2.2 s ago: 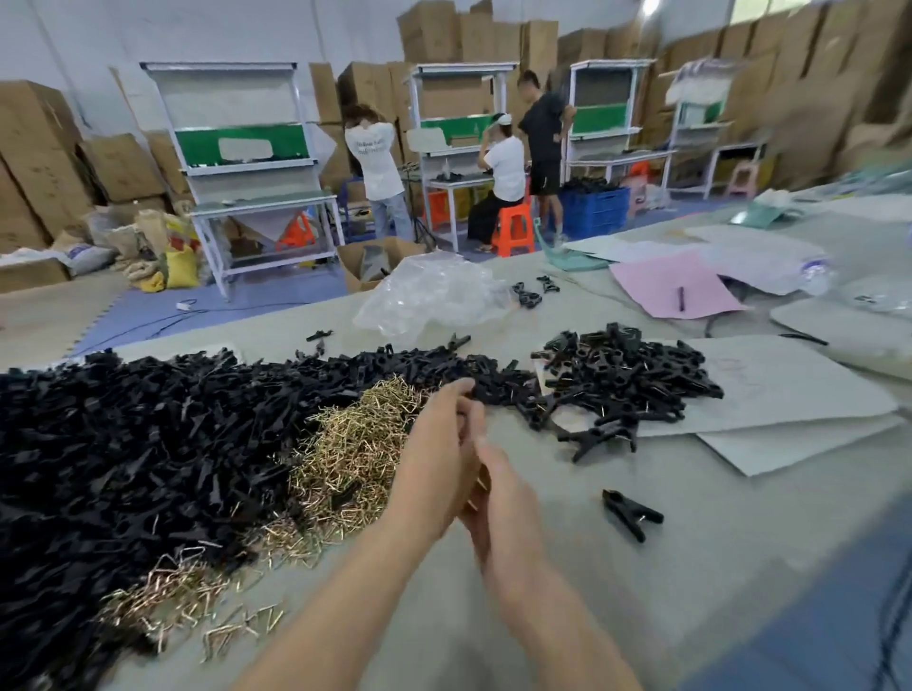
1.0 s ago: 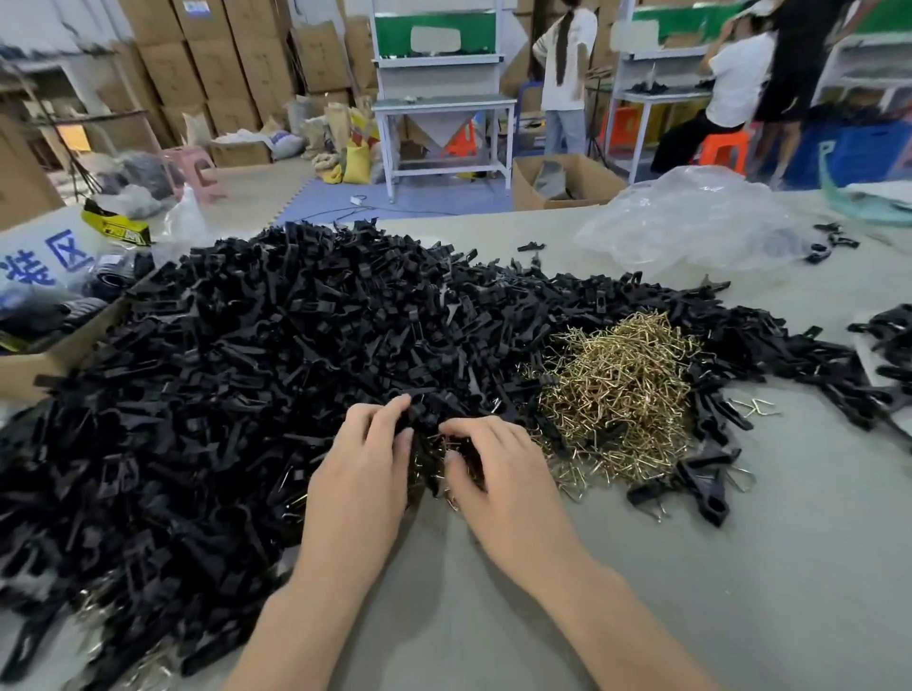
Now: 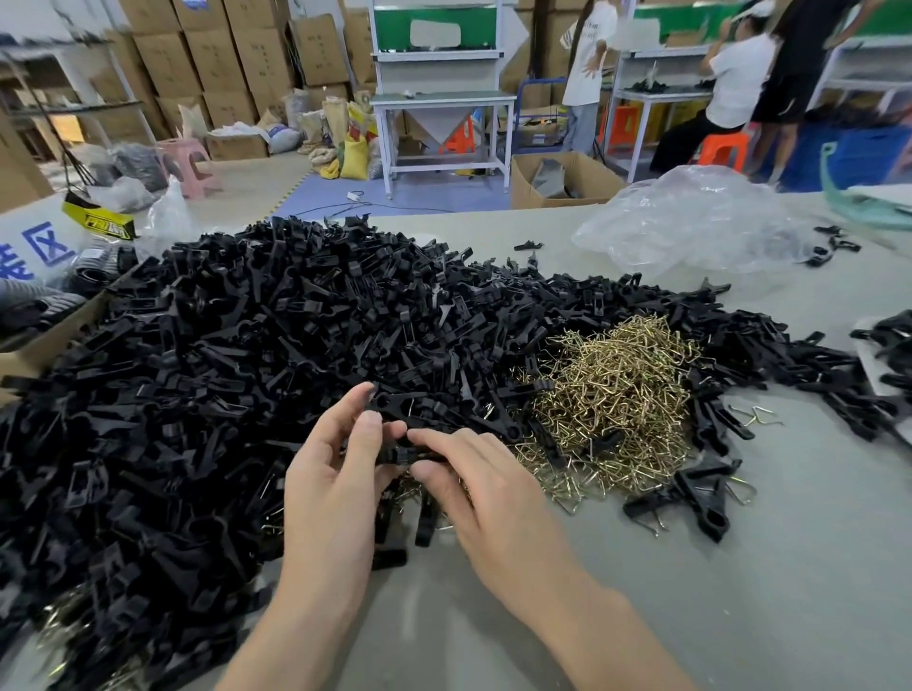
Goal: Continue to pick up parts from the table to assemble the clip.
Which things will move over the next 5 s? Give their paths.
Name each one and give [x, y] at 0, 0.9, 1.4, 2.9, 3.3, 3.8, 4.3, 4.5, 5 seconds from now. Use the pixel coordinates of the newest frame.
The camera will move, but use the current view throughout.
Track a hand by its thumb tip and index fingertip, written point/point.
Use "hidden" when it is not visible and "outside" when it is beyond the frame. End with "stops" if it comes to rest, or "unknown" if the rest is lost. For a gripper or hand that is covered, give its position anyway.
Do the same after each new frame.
black plastic clip half: [383, 446] [401, 420] [410, 423] [487, 396] [505, 394] [494, 398] [446, 422] [445, 421] [445, 432]
black plastic clip half: [415, 454] [429, 422] [426, 428] [490, 410] [505, 408] [495, 414] [457, 436] [460, 436] [464, 441]
brass wire spring: hidden hidden hidden hidden hidden [422, 467] [439, 448] [432, 449] [448, 460]
left hand: [368, 415]/[377, 385] [400, 430]/[392, 389] [406, 432]/[408, 394] [434, 452]/[443, 429] [456, 513]/[447, 502] [420, 448]/[430, 466] [427, 447]/[447, 463] [427, 443]/[447, 456] [448, 467]/[468, 473]
right hand: [422, 455]/[409, 431] [433, 447]/[427, 401] [420, 464]/[414, 420] [499, 398]/[482, 387] [516, 389]/[498, 384] [503, 398]/[487, 387] [464, 421]/[442, 399] [468, 419]/[434, 399] [465, 426]/[431, 398]

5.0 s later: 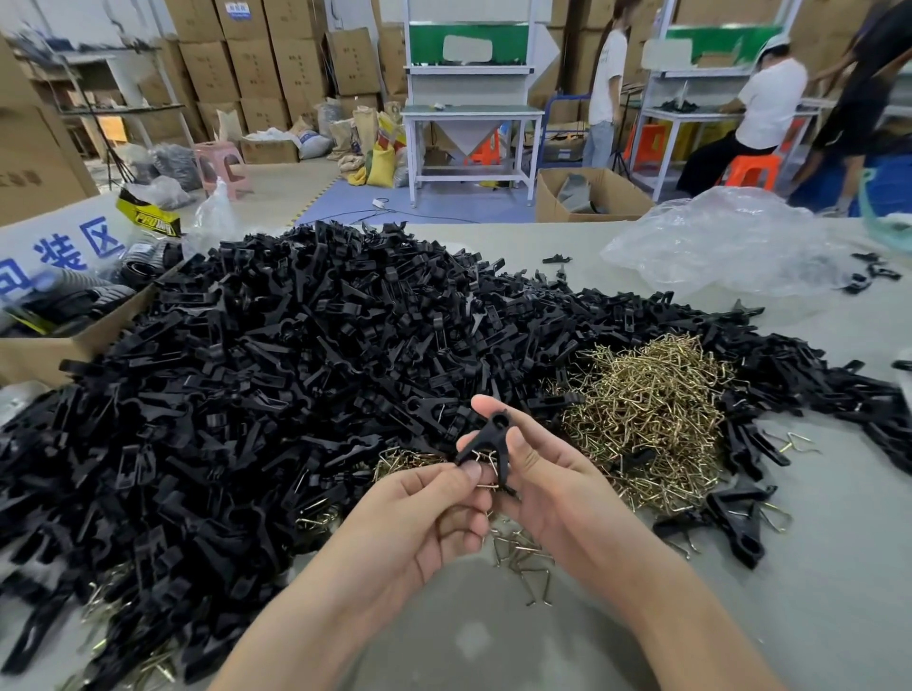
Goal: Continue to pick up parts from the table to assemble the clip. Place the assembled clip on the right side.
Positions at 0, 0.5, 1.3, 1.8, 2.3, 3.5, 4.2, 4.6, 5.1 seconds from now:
black plastic clip half: [482, 439] [489, 435] [504, 454] [511, 470] [506, 475] outside hidden hidden hidden
black plastic clip half: [500, 449] [509, 444] [525, 455] [531, 470] [525, 471] outside hidden hidden hidden
brass wire spring: [486, 466] [497, 468] [511, 474] hidden hidden hidden hidden hidden hidden
left hand: [486, 473]/[504, 480] [496, 475]/[511, 470] [516, 481]/[536, 428] [526, 493]/[547, 437] [516, 490]/[546, 461] [554, 529]/[506, 461] [378, 536]/[397, 524] [386, 482]/[414, 480] [432, 505]/[410, 469]
right hand: [503, 433]/[468, 404] [508, 429]/[476, 398] [520, 425]/[486, 442] [519, 423]/[506, 453] [521, 427]/[497, 459] outside [485, 463]/[465, 416] [476, 463]/[480, 420] [484, 470]/[477, 456]

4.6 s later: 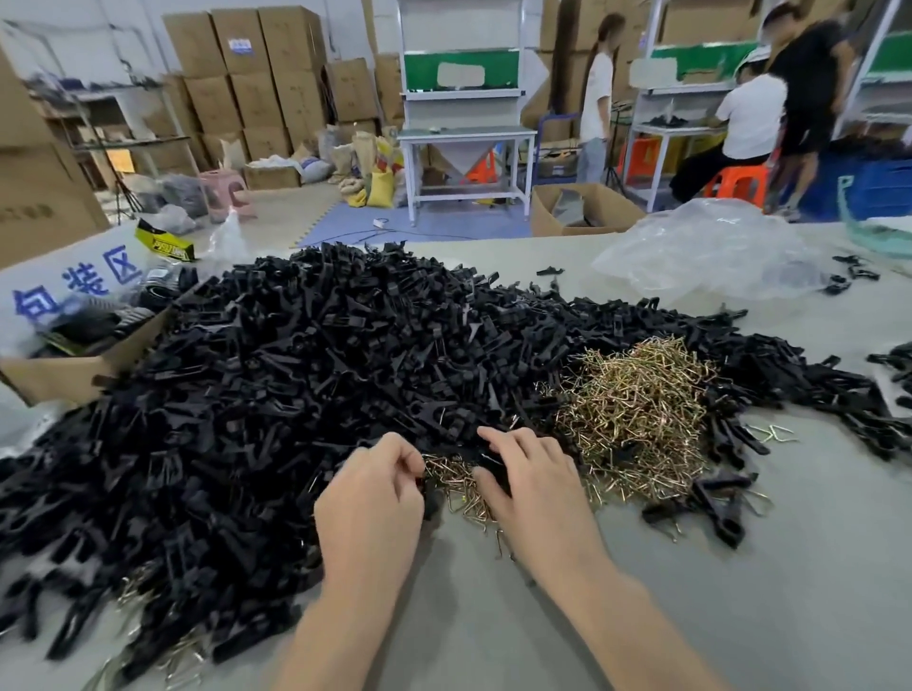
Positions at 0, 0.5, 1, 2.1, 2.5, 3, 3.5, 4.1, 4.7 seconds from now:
black plastic clip half: hidden [412, 490] [409, 468] [450, 436] [448, 423] [432, 426] [449, 444] [471, 445] [483, 433]
black plastic clip half: hidden [498, 465] [521, 416] [494, 421] [494, 422] [492, 425] [478, 472] [482, 447] [490, 447]
left hand: [392, 479]/[418, 476] [435, 499]/[414, 468] [424, 460]/[420, 447] [445, 443]/[458, 434] [447, 438]/[455, 407] [440, 437]/[459, 413] [448, 443]/[459, 409] [461, 451]/[471, 437] [433, 444]/[441, 404]
right hand: [475, 460]/[478, 421] [483, 466]/[476, 453] [520, 427]/[507, 411] [483, 452]/[489, 389] [497, 438]/[489, 392] [488, 452]/[486, 405] [488, 460]/[463, 451] [478, 459]/[477, 419] [493, 444]/[485, 419]

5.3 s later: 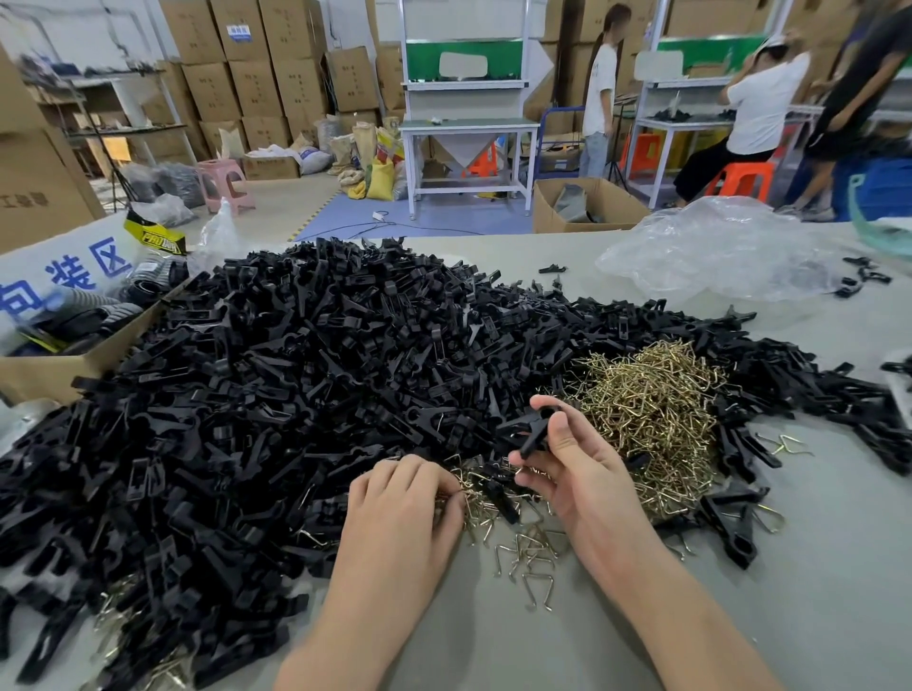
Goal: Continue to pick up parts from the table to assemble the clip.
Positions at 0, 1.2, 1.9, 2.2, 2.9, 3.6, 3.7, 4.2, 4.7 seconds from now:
black plastic clip half: [524, 423] [475, 437] [484, 438] [484, 442] [512, 484] [510, 490] [507, 490] [468, 455] [628, 445]
black plastic clip half: [534, 435] [481, 453] [491, 452] [494, 456] [526, 481] [524, 487] [521, 485] [474, 464] [636, 456]
brass wire spring: hidden [446, 446] [464, 451] [473, 453] hidden hidden hidden hidden hidden
left hand: [463, 500]/[460, 501] [442, 448]/[451, 464] [463, 457]/[474, 454] [487, 462]/[487, 470] [535, 500]/[558, 489] [543, 495]/[564, 491] [537, 491]/[554, 487] [468, 438]/[510, 475] [632, 450]/[653, 470]
right hand: [549, 418]/[523, 401] [495, 453]/[480, 423] [509, 437]/[488, 415] [510, 436]/[483, 423] [519, 450]/[490, 475] [517, 460]/[489, 485] [516, 460]/[490, 483] [477, 459]/[456, 429] [638, 444]/[638, 400]

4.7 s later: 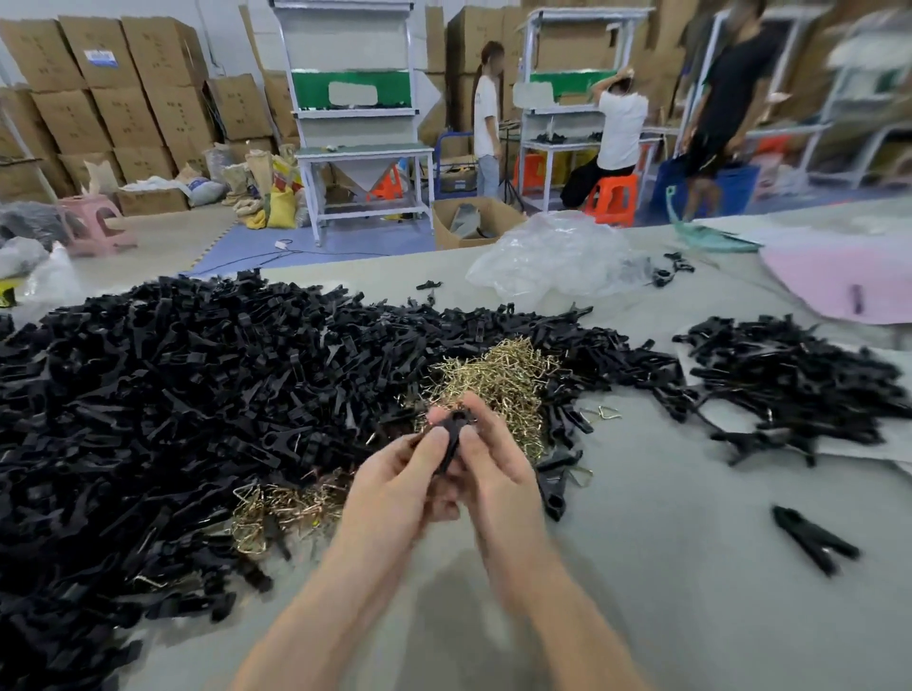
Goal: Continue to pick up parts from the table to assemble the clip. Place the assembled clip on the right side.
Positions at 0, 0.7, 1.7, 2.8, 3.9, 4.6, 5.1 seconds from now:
black plastic clip half: hidden hidden [298, 462] [300, 435] [313, 435] [322, 446] [328, 452]
black plastic clip half: hidden hidden [378, 449] [334, 444] [343, 438] [335, 444] [339, 456]
left hand: [446, 436]/[467, 451] [516, 441]/[525, 420] [306, 462]/[295, 457] [313, 449]/[335, 438] [318, 450]/[323, 441] [315, 462]/[326, 425] [322, 467]/[333, 429]
right hand: [459, 432]/[455, 393] [549, 405]/[552, 365] [379, 452]/[370, 430] [335, 438]/[332, 423] [337, 449]/[335, 421] [329, 458]/[330, 415] [338, 452]/[331, 426]

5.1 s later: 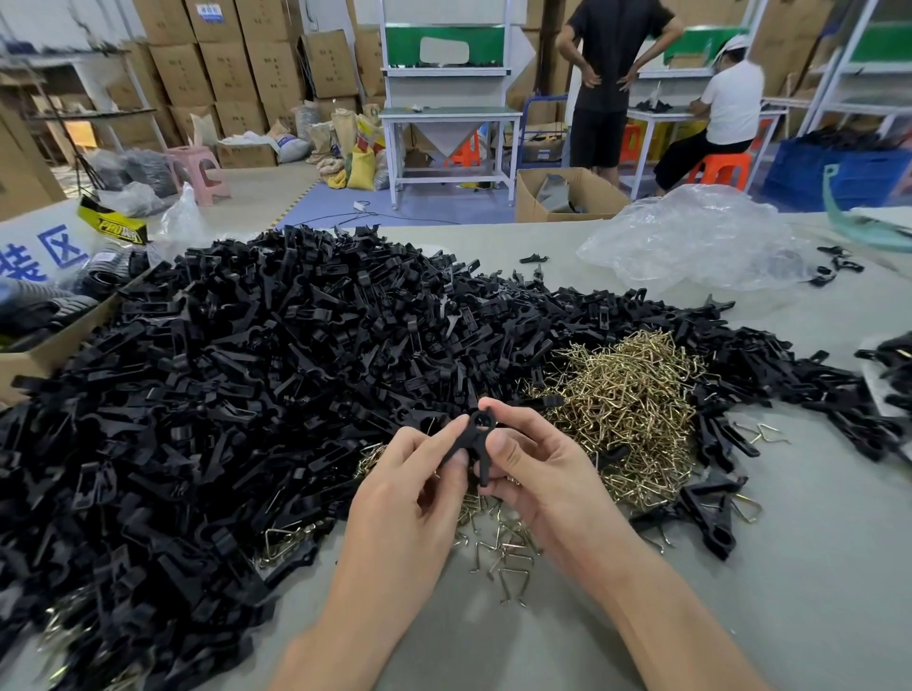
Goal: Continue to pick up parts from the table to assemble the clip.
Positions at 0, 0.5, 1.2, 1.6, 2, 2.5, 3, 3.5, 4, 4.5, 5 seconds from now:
black plastic clip half: [467, 439] [468, 448] [502, 417] [493, 424] [480, 434] [490, 427] [488, 428] [475, 439] [468, 447] [476, 440] [483, 434]
black plastic clip half: [482, 446] [483, 455] [512, 429] [506, 435] [494, 444] [510, 434] [509, 436] [492, 449] [483, 457] [493, 448] [503, 443]
brass wire spring: hidden hidden hidden [427, 448] [435, 440] [433, 444] [483, 460] [479, 466] [470, 467] [477, 457] [485, 460]
left hand: [461, 455]/[471, 413] [467, 462]/[479, 418] [451, 498]/[438, 492] [413, 437]/[431, 422] [431, 436]/[438, 419] [425, 437]/[443, 427] [472, 467]/[469, 432] [467, 461]/[462, 432] [466, 466]/[461, 438] [472, 470]/[473, 433] [476, 467]/[477, 429]
right hand: [484, 443]/[471, 410] [482, 429]/[466, 412] [528, 413]/[515, 395] [519, 413]/[500, 401] [500, 424]/[482, 409] [518, 413]/[494, 400] [520, 414]/[497, 396] [501, 425]/[480, 412] [491, 426]/[473, 416] [501, 426]/[478, 414] [507, 423]/[481, 408]

